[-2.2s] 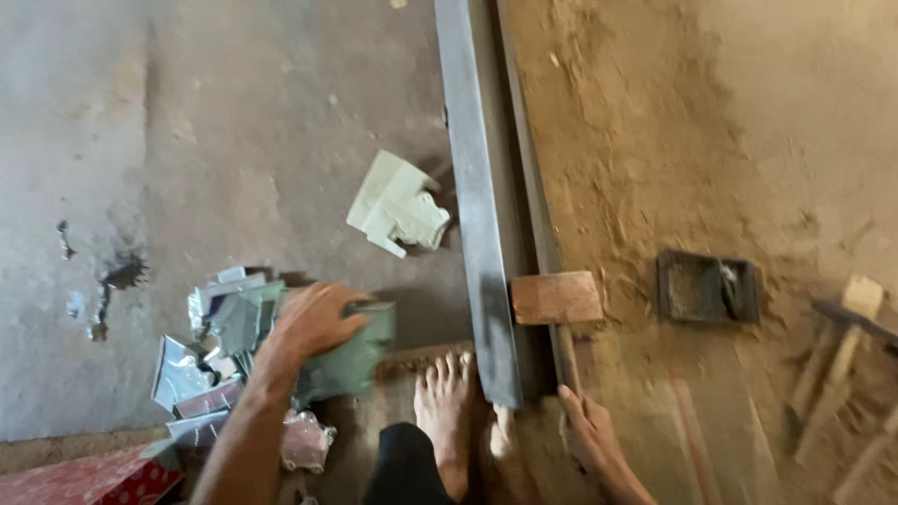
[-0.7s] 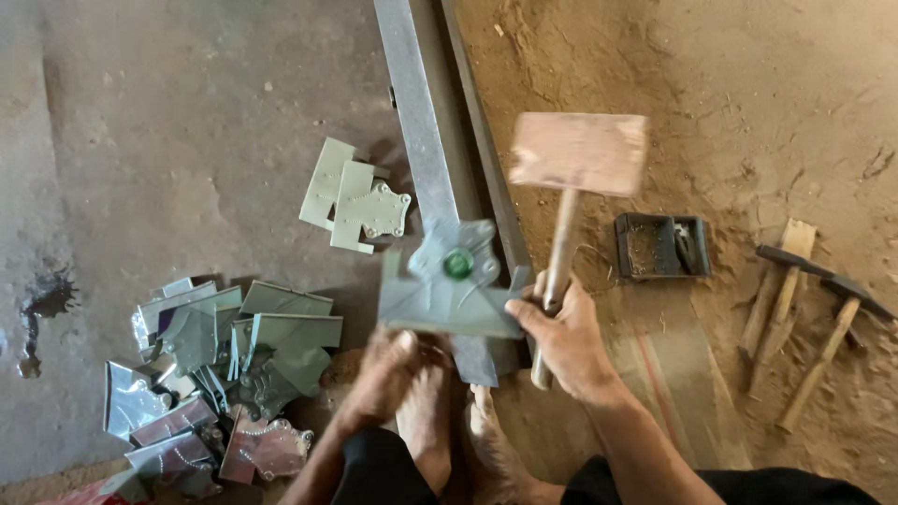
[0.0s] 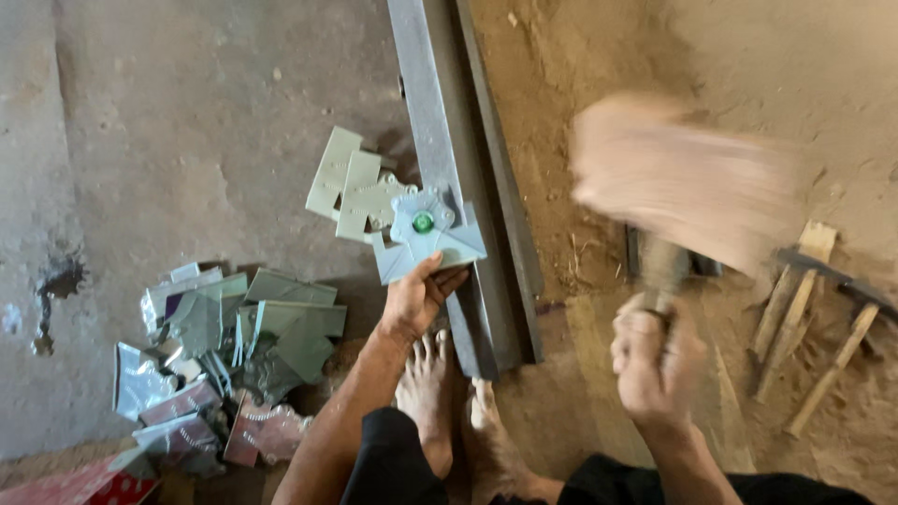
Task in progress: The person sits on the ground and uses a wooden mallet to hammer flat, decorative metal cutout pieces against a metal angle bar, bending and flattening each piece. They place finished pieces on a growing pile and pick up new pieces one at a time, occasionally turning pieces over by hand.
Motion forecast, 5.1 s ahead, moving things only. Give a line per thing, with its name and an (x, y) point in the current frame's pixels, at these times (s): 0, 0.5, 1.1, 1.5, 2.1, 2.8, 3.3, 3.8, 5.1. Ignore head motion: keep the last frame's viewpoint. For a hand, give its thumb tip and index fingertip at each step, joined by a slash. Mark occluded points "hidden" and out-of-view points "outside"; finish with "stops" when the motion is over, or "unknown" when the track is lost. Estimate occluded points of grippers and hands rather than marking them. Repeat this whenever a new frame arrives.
wooden mallet: (681, 189) (715, 228) (534, 259) (585, 215) (669, 234) (517, 258) (518, 256) (584, 171) (636, 206)
metal cutout with central green dot: (427, 236) (428, 237) (426, 233) (444, 287) (442, 282) (273, 354) stops
metal cutout with off-centre green dot: (370, 198) (370, 198) (370, 198) (370, 198) (370, 198) (370, 198) (374, 202) (453, 288) (429, 237)
left hand: (435, 256)/(444, 252) (435, 255)/(444, 253) (432, 253)/(438, 240) (458, 256)/(457, 230) (456, 254)/(455, 232) (338, 304)/(324, 267) (371, 225)/(351, 226) (420, 311)/(404, 298) (430, 254)/(439, 249)
right hand: (630, 316)/(617, 315) (590, 318)/(569, 327) (549, 337)/(542, 364) (591, 322)/(584, 345) (586, 307)/(571, 334) (537, 335)/(534, 362) (537, 332)/(536, 359) (515, 302)/(529, 298) (585, 321)/(570, 333)

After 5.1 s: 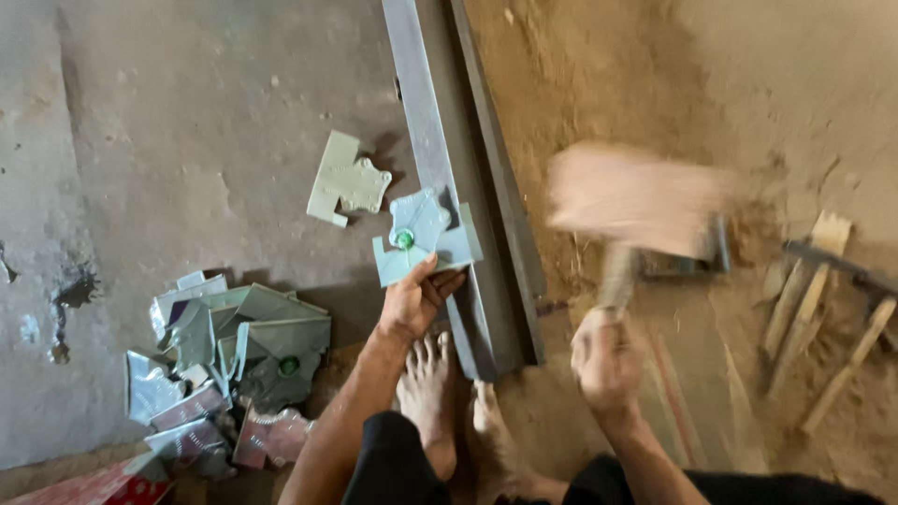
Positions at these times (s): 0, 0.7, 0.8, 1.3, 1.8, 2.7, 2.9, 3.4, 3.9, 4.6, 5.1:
wooden mallet: (634, 201) (563, 253) (560, 253) (654, 268) (570, 232) (534, 269) (542, 257) (591, 159) (567, 170) (556, 220) (684, 245)
metal cutout with off-centre green dot: (425, 238) (414, 277) (445, 268) (443, 280) (442, 282) (289, 338) stops
metal cutout with green edge dot: (347, 180) (347, 180) (347, 180) (347, 180) (347, 180) (345, 176) (350, 174) (464, 290) (425, 264) (425, 247) (426, 249)
left hand: (429, 255)/(438, 250) (423, 246)/(437, 238) (437, 243)/(446, 231) (450, 249)/(448, 231) (451, 250)/(450, 234) (349, 201)/(310, 184) (343, 199)/(324, 189) (426, 327)/(417, 290) (435, 284)/(441, 269) (429, 263)/(434, 249) (430, 264)/(432, 250)
right hand: (584, 320)/(569, 333) (564, 333)/(558, 362) (570, 336)/(564, 364) (581, 326)/(577, 324) (562, 320)/(548, 343) (543, 352)/(543, 368) (545, 340)/(548, 363) (521, 306)/(541, 304) (538, 309)/(547, 314) (567, 333)/(570, 334) (582, 323)/(566, 339)

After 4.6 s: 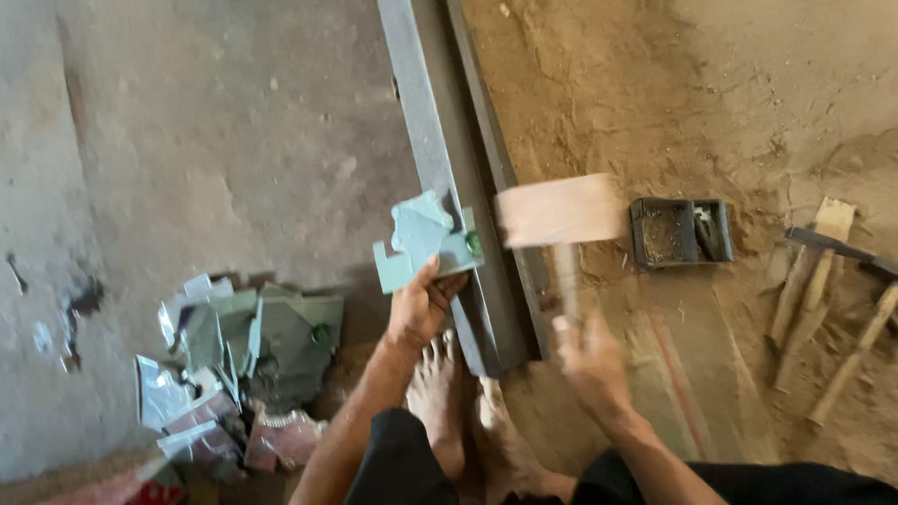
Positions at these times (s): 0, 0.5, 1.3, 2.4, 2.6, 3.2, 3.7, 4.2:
wooden mallet: (558, 212) (688, 232) (797, 223) (656, 243) (722, 291) (747, 325) (758, 316) (758, 316)
long steel rail: (455, 180) (455, 180) (455, 180) (455, 180) (455, 180) (455, 180) (431, 97) (441, 111)
metal cutout with green edge dot: (428, 243) (429, 244) (448, 280) (303, 315) (321, 321) stops
left hand: (433, 258)/(438, 244) (434, 259)/(435, 245) (456, 246)/(455, 227) (294, 299)/(270, 264) (195, 471)/(189, 417) (619, 413)/(600, 357) (472, 290)/(465, 296) (456, 272)/(457, 286)
right hand: (573, 322)/(576, 324) (588, 313)/(572, 329) (629, 327)/(624, 334) (715, 369)/(713, 370) (810, 397)/(831, 394) (802, 396)/(797, 388) (485, 356)/(509, 343) (510, 285)/(528, 274)

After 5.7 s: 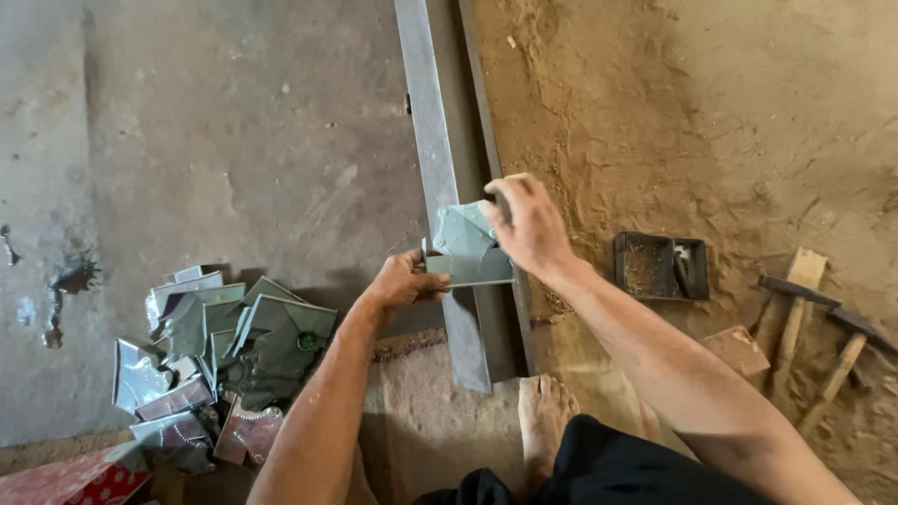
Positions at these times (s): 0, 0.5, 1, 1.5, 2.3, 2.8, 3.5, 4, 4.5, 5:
metal cutout with off-centre green dot: (285, 345) (285, 345) (285, 345) (285, 345) (288, 337) (407, 237) (467, 261) (470, 259) (467, 268) (389, 229)
metal cutout with green edge dot: (470, 247) (468, 253) (470, 251) (471, 252) (281, 217) stops
left hand: (446, 277)/(444, 261) (442, 235)/(436, 200) (454, 235)/(449, 198) (485, 251)/(446, 198) (321, 293)/(312, 260) (375, 246)/(372, 218) (357, 275)/(377, 271) (454, 249)/(449, 209) (479, 263)/(449, 205) (367, 211)/(328, 184)
right hand: (472, 198)/(482, 181) (457, 224)/(471, 189) (478, 215)/(483, 198) (477, 221)/(474, 206) (530, 232)/(528, 231) (560, 201)/(553, 205) (465, 237)/(483, 205) (465, 232)/(483, 203) (475, 227)/(469, 210) (521, 223)/(522, 216)

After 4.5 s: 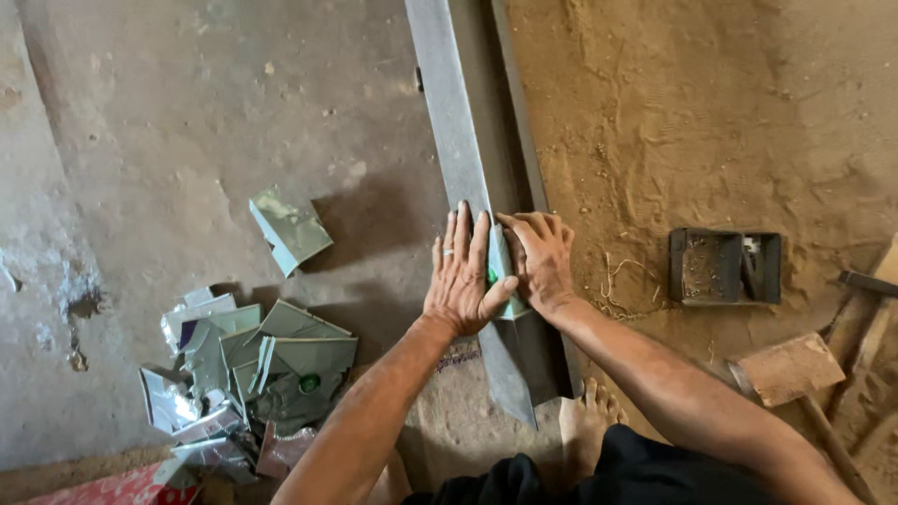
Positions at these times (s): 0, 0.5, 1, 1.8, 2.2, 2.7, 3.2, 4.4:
plain green metal cutout: hidden hidden hidden (306, 371) (306, 371) (306, 371) (306, 371) (440, 242)
metal cutout with central green dot: (305, 375) (305, 375) (296, 366) (506, 280) (504, 287) (502, 282) (495, 264) (217, 321)
metal cutout with off-centre green dot: (501, 274) (407, 238) (275, 221) stops
left hand: (519, 282)/(480, 212) (387, 236)/(336, 201) (321, 352)/(323, 343) (479, 304)/(480, 295) (394, 294)/(407, 287) (501, 273)/(476, 222) (513, 277)/(473, 216) (412, 301)/(406, 283)
right hand: (512, 236)/(504, 216) (565, 226)/(565, 213) (570, 237)/(574, 229) (505, 258)/(526, 213) (506, 260)/(525, 217) (514, 248)/(524, 219) (511, 239)/(503, 219) (596, 213)/(587, 205)

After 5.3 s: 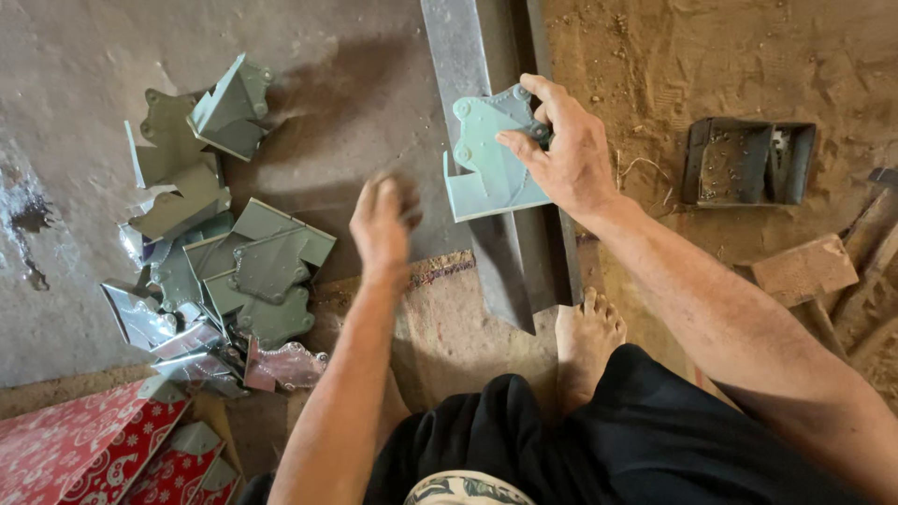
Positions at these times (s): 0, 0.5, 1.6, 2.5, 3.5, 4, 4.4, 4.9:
plain green metal cutout: (498, 157) (493, 153) (176, 209) stops
plain green metal cutout: (278, 250) (278, 250) (288, 235) (506, 159) (506, 157) (498, 142) (163, 112) (126, 128)
plain green metal cutout: (213, 262) (213, 262) (213, 262) (213, 262) (213, 262) (213, 262) (213, 262) (231, 230)
left hand: (390, 186)/(395, 175) (513, 163)/(473, 89) (283, 211)/(297, 175) (476, 209)/(475, 186) (524, 170)/(472, 88) (509, 169)/(461, 90) (173, 108)/(76, 72) (250, 198)/(265, 169)
right hand: (501, 141)/(527, 80) (518, 117)/(523, 85) (560, 116)/(560, 106) (513, 127)/(530, 82) (519, 115)/(517, 90) (524, 107)/(511, 91) (571, 114)/(562, 106) (589, 106)/(584, 99)

